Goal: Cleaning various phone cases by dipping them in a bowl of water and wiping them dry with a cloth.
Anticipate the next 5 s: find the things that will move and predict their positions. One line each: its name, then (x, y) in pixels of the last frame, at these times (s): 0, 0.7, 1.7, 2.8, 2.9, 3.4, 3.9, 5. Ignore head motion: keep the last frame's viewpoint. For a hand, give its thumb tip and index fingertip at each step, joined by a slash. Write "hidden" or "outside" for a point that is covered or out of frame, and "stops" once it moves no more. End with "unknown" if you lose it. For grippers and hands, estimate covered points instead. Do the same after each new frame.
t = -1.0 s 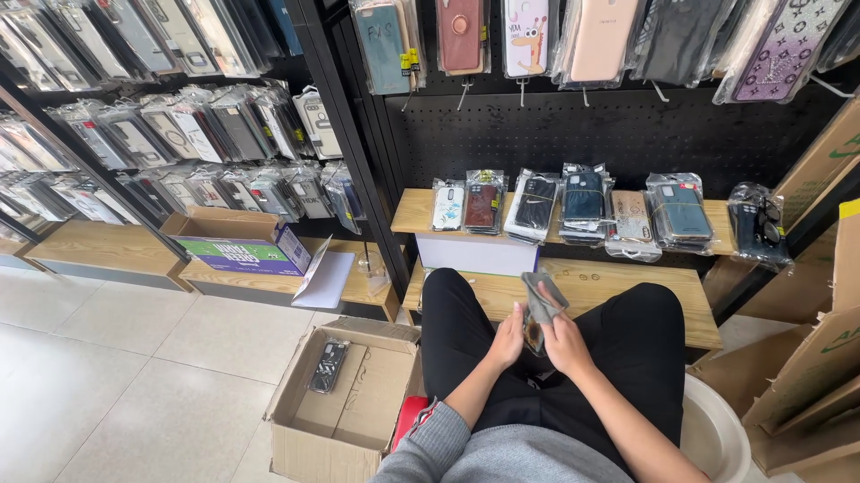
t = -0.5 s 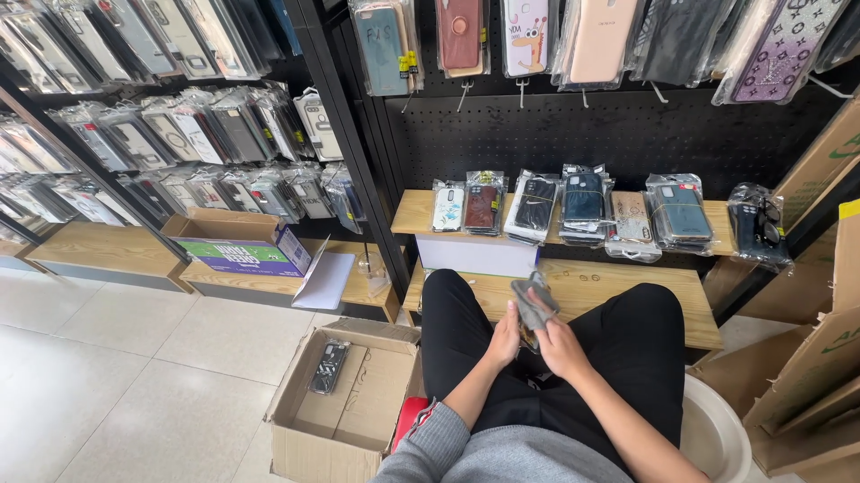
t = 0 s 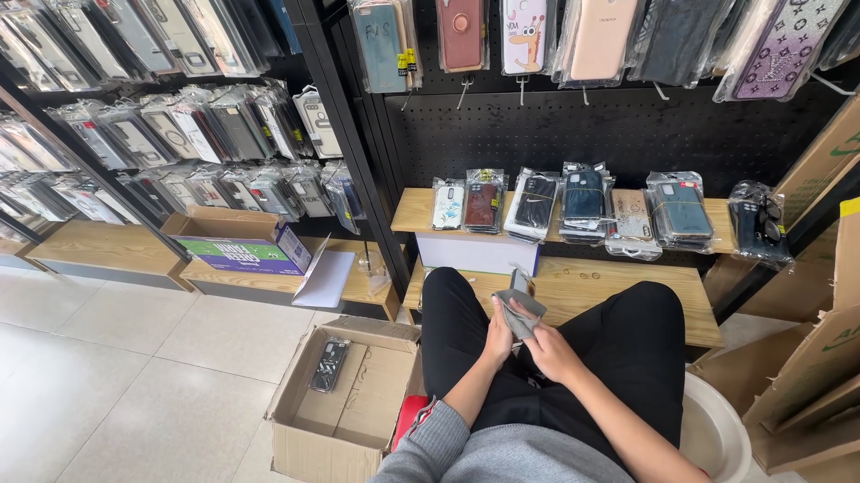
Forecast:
sunflower phone case: (520, 306) (531, 322) (532, 323) (502, 286) (510, 290) (534, 301) (514, 292) (517, 288)
gray cleaning cloth: (519, 313) (539, 299) (542, 299) (522, 308) (531, 309) (561, 295) (534, 309) (531, 301)
left hand: (499, 293)/(518, 301) (517, 305)/(529, 306) (518, 304)/(533, 313) (496, 292)/(494, 284) (501, 293)/(494, 291) (521, 304)/(520, 298) (503, 298)/(501, 291) (521, 300)/(506, 280)
right hand: (511, 325)/(514, 332) (535, 322)/(532, 318) (534, 318)/(529, 302) (524, 316)/(528, 335) (528, 318)/(536, 338) (556, 306)/(557, 324) (535, 315)/(539, 332) (530, 316)/(532, 330)

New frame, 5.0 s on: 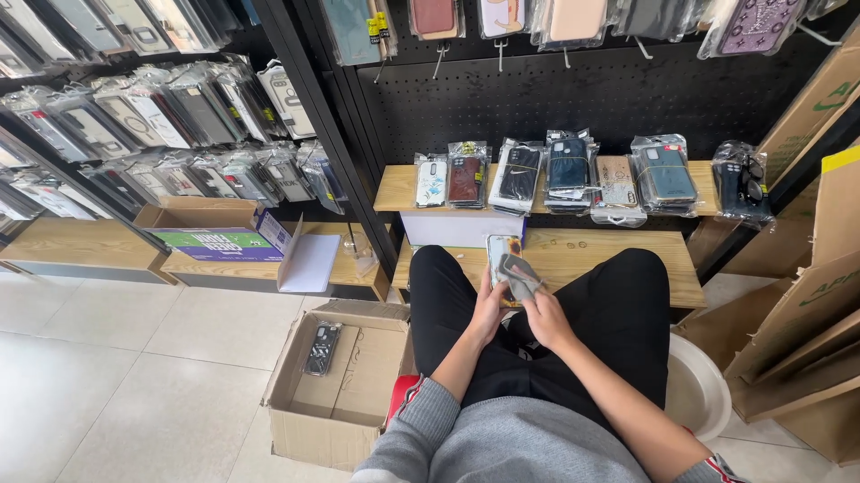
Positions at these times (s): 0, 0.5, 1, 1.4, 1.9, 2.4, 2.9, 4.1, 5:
sunflower phone case: (504, 266) (522, 293) (507, 284) (522, 286) (525, 289) (523, 284) (523, 288) (523, 295) (454, 256)
gray cleaning cloth: (519, 278) (528, 274) (514, 278) (529, 270) (534, 269) (534, 265) (528, 277) (530, 271) (559, 277)
left hand: (509, 278)/(493, 257) (523, 295)/(515, 268) (495, 268)/(505, 269) (517, 277)/(523, 266) (524, 291)/(527, 272) (524, 292)/(529, 276) (517, 282)/(520, 261) (517, 275)/(520, 268) (448, 259)/(445, 253)
right hand: (518, 294)/(521, 307) (522, 279)/(526, 288) (514, 301)/(503, 277) (521, 279)/(515, 277) (527, 287)/(525, 267) (531, 283)/(530, 256) (527, 288)/(519, 282) (522, 286)/(517, 280) (582, 258)/(569, 263)

